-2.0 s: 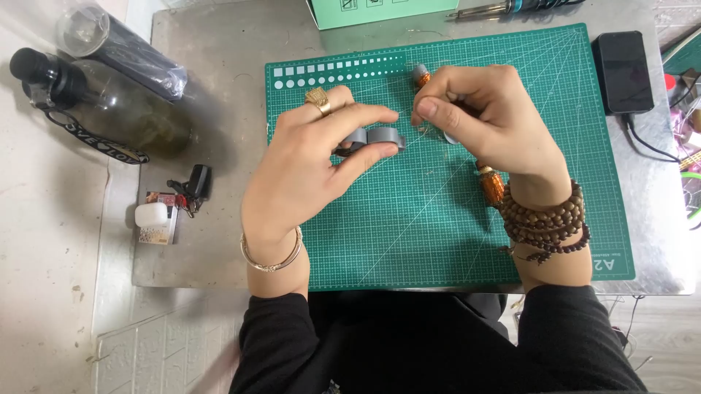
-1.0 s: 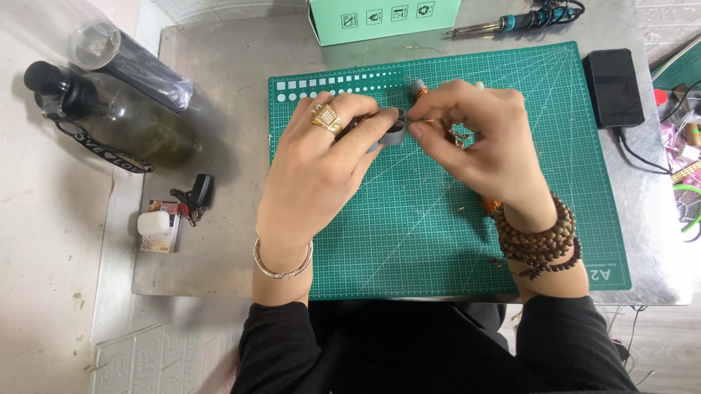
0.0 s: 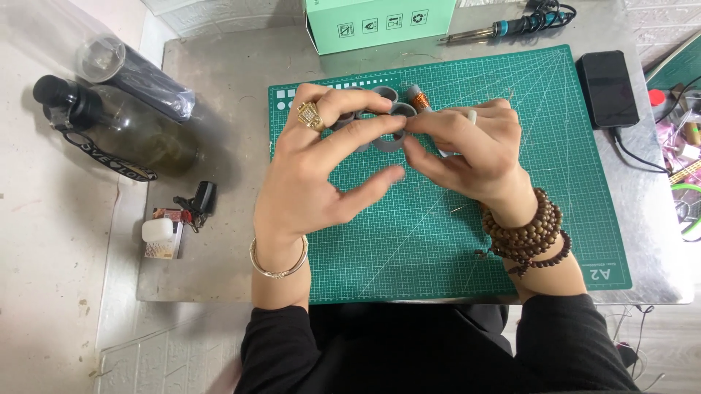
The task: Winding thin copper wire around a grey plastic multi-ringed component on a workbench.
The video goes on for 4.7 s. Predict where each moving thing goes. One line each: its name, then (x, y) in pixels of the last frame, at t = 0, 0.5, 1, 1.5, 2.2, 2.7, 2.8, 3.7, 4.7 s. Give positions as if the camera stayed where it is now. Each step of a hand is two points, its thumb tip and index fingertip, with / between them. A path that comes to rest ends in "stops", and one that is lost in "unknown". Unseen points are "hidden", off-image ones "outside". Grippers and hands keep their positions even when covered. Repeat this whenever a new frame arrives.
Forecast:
grey plastic multi-ring component: (376, 118) (360, 122) (355, 110) (360, 118) (359, 119) (375, 115) (384, 112) (334, 118) (311, 115)
thin copper wire: (404, 130) (388, 137) (377, 138) (385, 137) (386, 142) (384, 145) (387, 144) (384, 138) (359, 132)
left hand: (402, 165)/(400, 121) (359, 120)/(352, 82) (361, 120)/(348, 92) (367, 129)/(352, 98) (367, 126)/(351, 100) (375, 128)/(370, 102) (380, 130)/(375, 104) (341, 126)/(323, 101) (322, 122)/(297, 91)
right hand: (404, 131)/(409, 125) (402, 134)/(398, 139) (385, 135)/(385, 142) (385, 135)/(393, 140) (390, 141)/(398, 140) (390, 152)/(395, 156) (394, 150)/(402, 152) (394, 140)/(403, 134) (372, 146)/(362, 121)

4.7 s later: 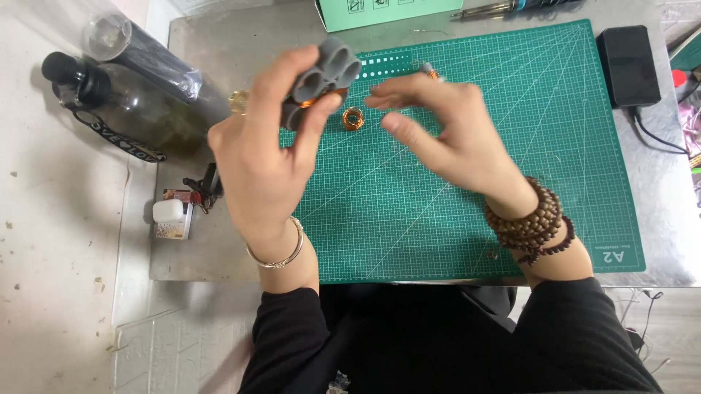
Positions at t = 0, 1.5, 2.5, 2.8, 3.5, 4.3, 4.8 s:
grey plastic multi-ring component: (321, 84) (368, 144) (365, 80) (373, 78) (342, 80) (305, 74) (313, 78)
thin copper wire: (370, 104) (409, 113) (405, 121) (389, 133) (426, 104) (378, 123) (384, 118)
left hand: (332, 92)/(306, 57) (396, 145)/(393, 109) (364, 75)/(352, 75) (361, 79)/(347, 83) (358, 90)/(308, 96) (307, 84)/(272, 72) (309, 84)/(285, 68)
right hand: (383, 118)/(373, 92) (414, 113)/(411, 115) (416, 111)/(406, 120) (398, 126)/(389, 134) (432, 98)/(429, 94) (395, 149)/(400, 141) (394, 129)/(386, 98)

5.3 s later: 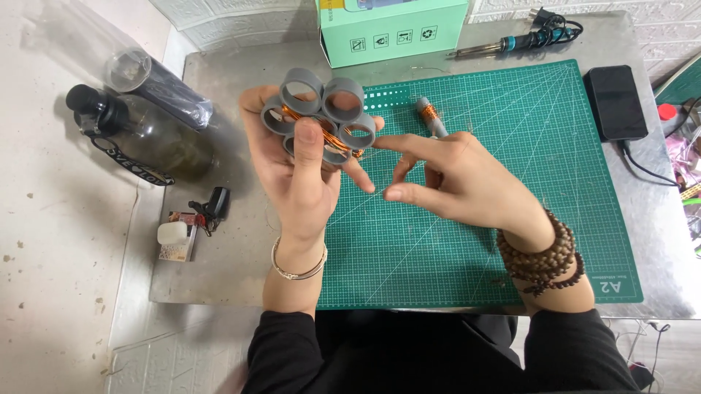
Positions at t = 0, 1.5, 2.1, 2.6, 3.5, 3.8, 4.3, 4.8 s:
grey plastic multi-ring component: (318, 117) (315, 113) (324, 118) (329, 117) (342, 126) (338, 128) (345, 147) (359, 149)
thin copper wire: (381, 190) (400, 142) (398, 130) (383, 135) (374, 184) (377, 179) (379, 183) (380, 185)
left hand: (304, 123)/(297, 105) (309, 124)/(287, 111) (319, 127)/(295, 112) (320, 126)/(303, 109) (343, 138)/(312, 120) (337, 142)/(306, 119) (342, 157)/(318, 132) (356, 159)/(335, 137)
right hand: (387, 200)/(369, 150) (414, 200)/(398, 157) (411, 144)/(401, 115) (389, 154)/(382, 121) (383, 183)/(373, 187) (391, 181)/(372, 178) (380, 179)/(395, 184) (384, 183)/(392, 147)

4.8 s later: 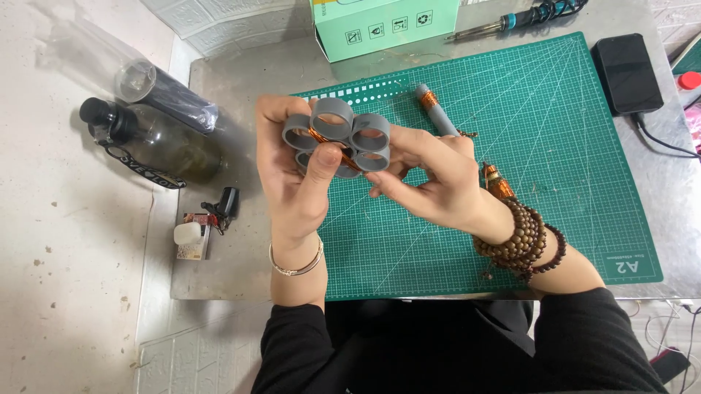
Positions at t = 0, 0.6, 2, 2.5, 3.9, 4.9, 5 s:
grey plastic multi-ring component: (335, 138) (325, 130) (343, 140) (348, 143) (350, 139) (346, 142) (351, 148)
thin copper wire: (365, 173) (369, 160) (384, 151) (387, 147) (390, 150) stops
left hand: (331, 147)/(312, 128) (326, 140)/(287, 107) (374, 150)/(325, 123) (369, 151)/(352, 104) (393, 160)/(363, 150) (373, 151)/(368, 138) (348, 144)/(358, 122)
right hand: (369, 171)/(373, 135) (369, 162)/(373, 156) (387, 153)/(390, 151) (389, 149)/(391, 149) (393, 150)/(396, 150) stops

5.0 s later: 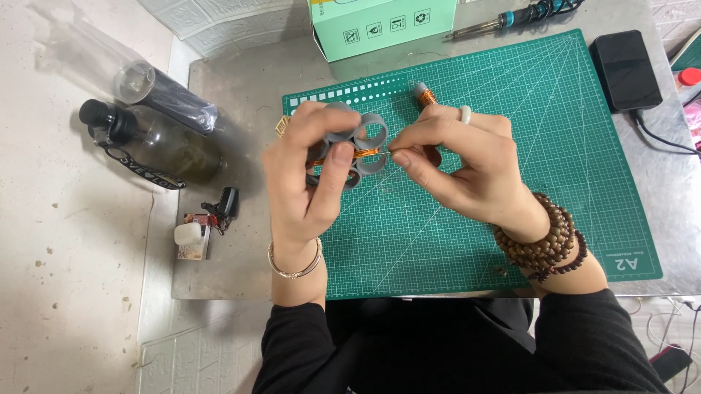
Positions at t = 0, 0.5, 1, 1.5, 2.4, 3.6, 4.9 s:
grey plastic multi-ring component: (346, 149) (353, 159) (350, 169) (350, 165) (348, 175) (349, 178) (342, 179)
thin copper wire: (389, 152) (389, 150) (389, 140) (396, 122) (396, 125) (400, 145) (402, 158)
left hand: (343, 145)/(354, 122) (375, 165)/(356, 139) (385, 151)/(381, 146) (387, 155)/(373, 149) (391, 166)/(380, 151) (379, 159)/(376, 161) (376, 159)/(371, 161)
right hand: (393, 152)/(396, 151) (391, 151)/(393, 147) (394, 143)/(387, 133) (405, 123)/(407, 115) (405, 128)/(412, 118) (427, 147)/(417, 77) (406, 160)/(431, 155)

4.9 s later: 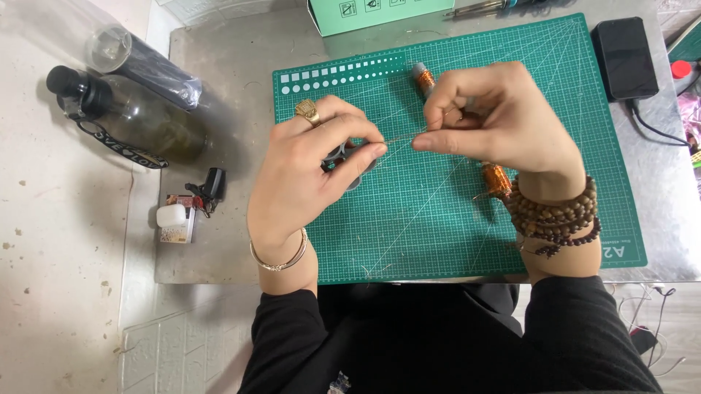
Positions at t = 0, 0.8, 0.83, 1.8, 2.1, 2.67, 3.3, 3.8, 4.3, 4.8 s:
grey plastic multi-ring component: (345, 161) (341, 163) (341, 163) (337, 169) (337, 170) (335, 173) (337, 142) (338, 164) (330, 157) (328, 157)
thin copper wire: (410, 140) (413, 136) (412, 136) (387, 151) (388, 155) (391, 163) (404, 131) (403, 142) (391, 157) (380, 152)
left hand: (382, 141)/(377, 143) (378, 145)/(373, 146) (378, 144)/(373, 147) (378, 157)/(370, 155) (378, 155)/(372, 154) (378, 160)/(371, 163) (383, 138)/(376, 145) (374, 133)/(370, 139) (364, 132)/(357, 138) (363, 135)/(359, 137)
right hand: (413, 143)/(440, 138) (524, 107)/(507, 120) (534, 104)/(508, 120) (415, 153)/(389, 143) (400, 164)/(393, 152) (409, 178)/(399, 160) (404, 120)/(429, 143) (415, 151)/(411, 140) (402, 179)/(398, 169) (399, 159)/(386, 139)

